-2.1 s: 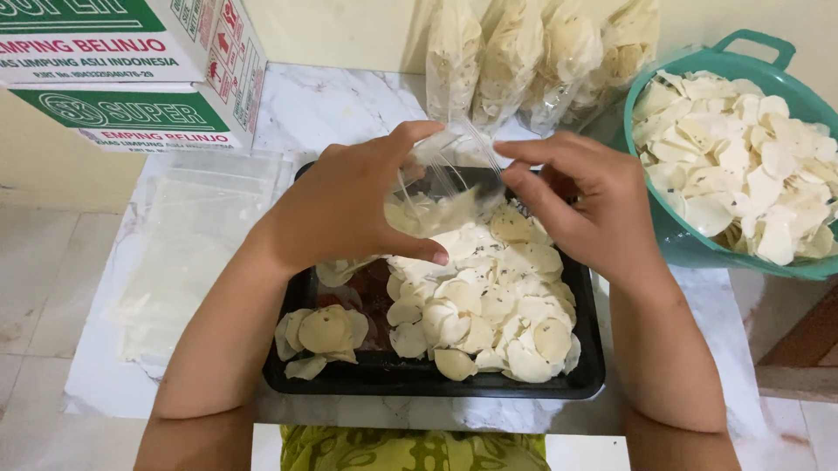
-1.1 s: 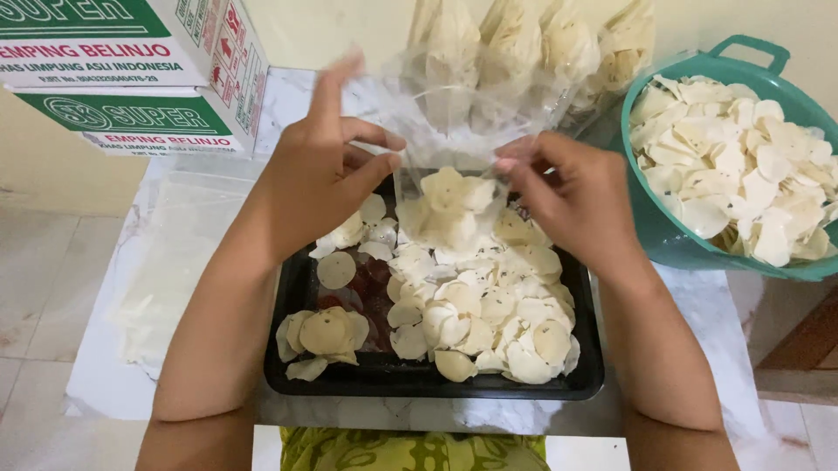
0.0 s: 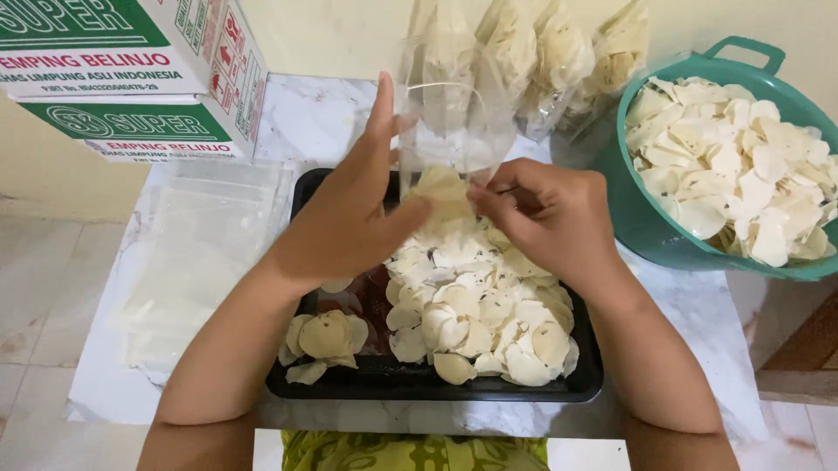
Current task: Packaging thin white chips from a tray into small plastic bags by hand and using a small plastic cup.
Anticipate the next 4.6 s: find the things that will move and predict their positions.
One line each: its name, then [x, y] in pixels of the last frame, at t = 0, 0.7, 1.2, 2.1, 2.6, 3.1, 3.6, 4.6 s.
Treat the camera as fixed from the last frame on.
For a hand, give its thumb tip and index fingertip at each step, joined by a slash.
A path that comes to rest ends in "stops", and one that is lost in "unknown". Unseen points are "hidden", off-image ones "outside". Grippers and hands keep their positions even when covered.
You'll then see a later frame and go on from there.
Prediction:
clear plastic zip bag: [445, 150] [399, 143] [358, 147] [362, 148] [380, 158] [393, 161] [409, 176] [449, 197]
small stack of white chips: hidden hidden hidden hidden hidden [494, 222] [508, 173] [501, 180]
left hand: [421, 209]/[388, 80] [425, 212]/[377, 79] [392, 203]/[342, 63] [393, 214]/[351, 75] [408, 227]/[376, 91] [417, 231]/[390, 99] [427, 236]/[415, 117] [450, 259]/[451, 147]
right hand: [479, 193]/[483, 195] [517, 213]/[502, 206] [467, 227]/[470, 216] [483, 243]/[474, 233] [493, 251]/[466, 217] [497, 237]/[485, 220] [522, 186]/[512, 164] [503, 170]/[522, 161]

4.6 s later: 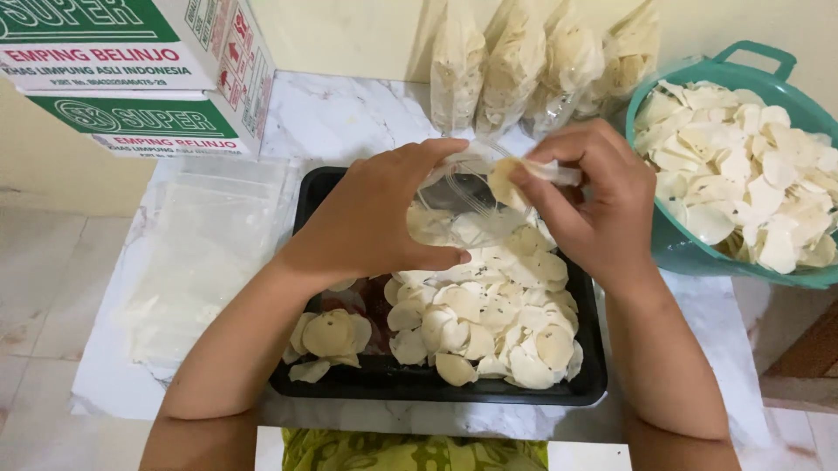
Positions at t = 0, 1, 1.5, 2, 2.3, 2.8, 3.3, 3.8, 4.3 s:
clear plastic zip bag: [461, 196] [384, 153] [376, 135] [417, 139] [416, 142] [410, 149] [435, 174] [454, 188] [470, 168]
small stack of white chips: hidden hidden hidden hidden hidden [485, 243] [612, 102] [487, 165] hidden
left hand: [460, 259]/[464, 146] [406, 211]/[370, 79] [404, 190]/[355, 49] [435, 210]/[405, 80] [438, 215]/[409, 81] [438, 217]/[411, 85] [453, 234]/[438, 113] [462, 252]/[457, 134] [475, 240]/[430, 110]
right hand: [516, 170]/[536, 162] [503, 227]/[529, 222] [470, 258]/[447, 219] [488, 276]/[484, 272] [510, 293]/[496, 237] [502, 250]/[504, 245] [597, 118]/[611, 82] [501, 191]/[513, 150] [484, 242]/[513, 120]

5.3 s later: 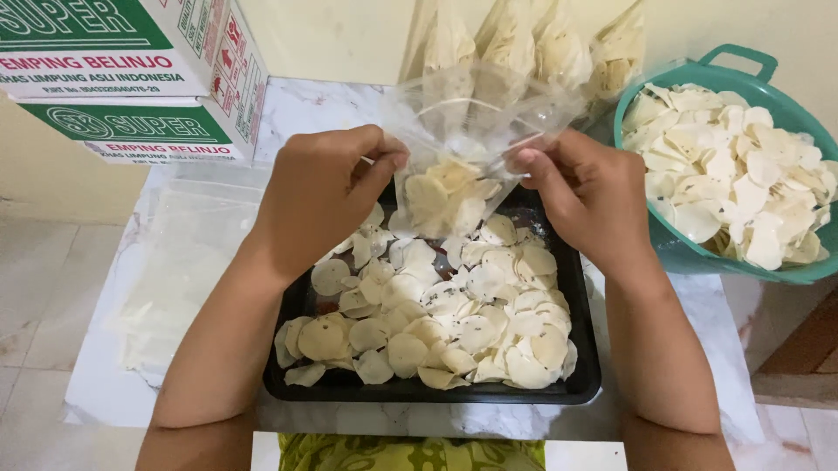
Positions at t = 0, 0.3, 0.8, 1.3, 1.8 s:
clear plastic zip bag: [458, 160] [442, 188] [442, 182] [448, 183] [454, 165]
left hand: [395, 159]/[397, 163] [405, 179]/[392, 201] [396, 180]/[378, 214] [395, 171]/[395, 194] [409, 168]/[391, 194]
right hand: [522, 148]/[516, 153] [498, 186]/[493, 171] [478, 190]/[494, 211] [502, 183]/[497, 191] [506, 178]/[498, 167]

